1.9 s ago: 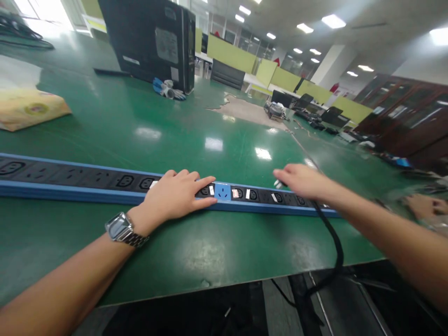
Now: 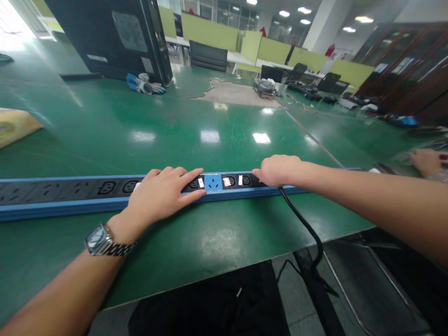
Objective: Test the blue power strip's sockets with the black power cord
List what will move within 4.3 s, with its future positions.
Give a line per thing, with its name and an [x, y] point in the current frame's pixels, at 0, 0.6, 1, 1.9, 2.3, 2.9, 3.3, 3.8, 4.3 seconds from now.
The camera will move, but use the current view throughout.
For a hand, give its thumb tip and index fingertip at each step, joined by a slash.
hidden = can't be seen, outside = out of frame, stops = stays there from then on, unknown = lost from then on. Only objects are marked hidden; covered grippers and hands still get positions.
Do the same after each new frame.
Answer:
black power cord with plug: [313, 233] [310, 236] [304, 233] [297, 228] [295, 233] [368, 157] [221, 252] [233, 245] [237, 246]
left hand: [204, 190]/[203, 169] [204, 191]/[203, 170] [202, 190]/[200, 169] [274, 175]/[277, 190] [276, 178]/[276, 192] [381, 31]/[352, 92] [206, 165]/[210, 193] [213, 175]/[211, 203] [218, 176]/[215, 203]
right hand: [252, 175]/[264, 176] [253, 170]/[262, 178] [251, 168]/[263, 177] [256, 147]/[253, 163] [260, 163]/[266, 175] unknown

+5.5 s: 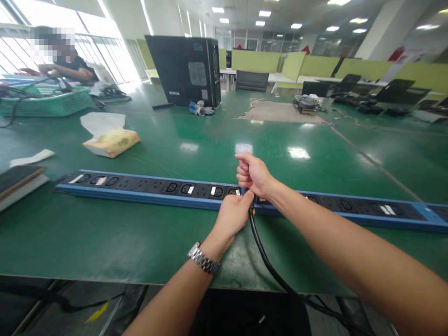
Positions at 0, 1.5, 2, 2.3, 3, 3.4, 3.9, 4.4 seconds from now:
black power cord with plug: [267, 264] [202, 241] [199, 262] [205, 265] [200, 264] [202, 270] [202, 266] [197, 266]
left hand: [254, 190]/[253, 213] [164, 136]/[170, 160] [198, 185]/[191, 203] [199, 184]/[195, 202] [199, 187]/[195, 204] [201, 188]/[199, 206] [204, 189]/[205, 203] [191, 147]/[195, 172]
right hand: [236, 154]/[248, 167] [267, 182]/[272, 194] [267, 184]/[273, 196] [266, 183]/[270, 194] [167, 144]/[180, 157] [172, 152]/[183, 162] [255, 195]/[264, 193] [254, 194]/[262, 192]

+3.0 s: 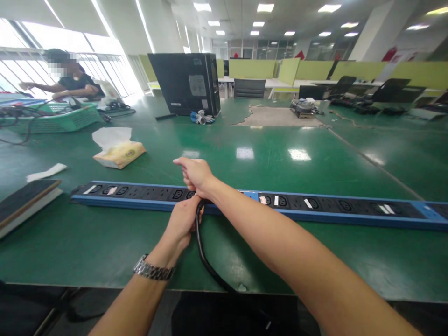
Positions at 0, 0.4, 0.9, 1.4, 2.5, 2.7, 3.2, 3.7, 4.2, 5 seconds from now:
black power cord with plug: [209, 267] [211, 272] [210, 269] [207, 267] [317, 252] [316, 260] [289, 273] [355, 270] stops
left hand: [205, 193]/[201, 209] [206, 194]/[205, 212] [209, 195]/[211, 208] [197, 157]/[201, 180] [227, 195]/[226, 188] [226, 194]/[225, 188] [230, 196]/[230, 187] [232, 197]/[231, 187] [263, 205]/[250, 192] [295, 217]/[287, 197]
right hand: [174, 155]/[186, 166] [179, 162]/[189, 171] [257, 199]/[267, 197] [257, 198]/[264, 196] [249, 187]/[255, 189] [252, 187]/[257, 189] [246, 189]/[246, 188] [296, 190]/[305, 195] [289, 190]/[298, 188] [288, 196]/[296, 201]

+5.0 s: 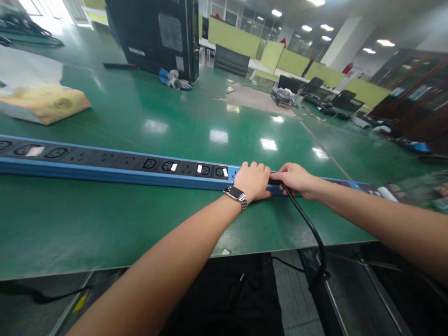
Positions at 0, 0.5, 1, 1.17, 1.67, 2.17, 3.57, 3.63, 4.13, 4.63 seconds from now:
black power cord with plug: [314, 231] [338, 231] [357, 231] [360, 233] [357, 234] [406, 231] [429, 234] [401, 231] [390, 234] outside
left hand: [272, 194]/[266, 177] [272, 195]/[267, 176] [272, 194]/[267, 176] [271, 195]/[266, 177] [300, 195]/[300, 178] stops

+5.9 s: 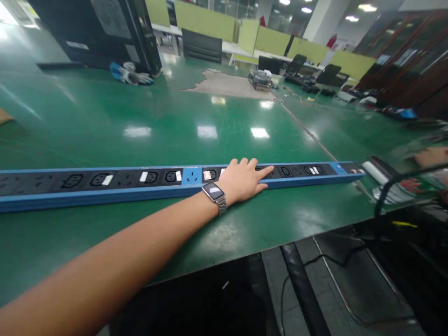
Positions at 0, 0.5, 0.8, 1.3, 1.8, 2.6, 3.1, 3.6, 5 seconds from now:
black power cord with plug: hidden [328, 215] [325, 211] [328, 209] [325, 215] [319, 226] [321, 221] [342, 206] hidden
left hand: [268, 190]/[272, 171] [268, 189]/[271, 172] [268, 189]/[271, 172] [267, 190]/[271, 172] [267, 190]/[271, 172] [273, 195]/[276, 177] [274, 193]/[277, 175] [264, 196]/[263, 171] [219, 191]/[213, 164]

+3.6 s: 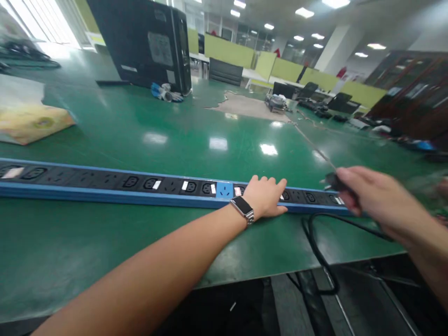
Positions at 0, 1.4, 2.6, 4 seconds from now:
black power cord with plug: [364, 229] hidden [315, 229] [293, 215]
left hand: [281, 211]/[280, 186] [238, 202]/[232, 175] [238, 198]/[231, 172] [207, 198]/[201, 170]

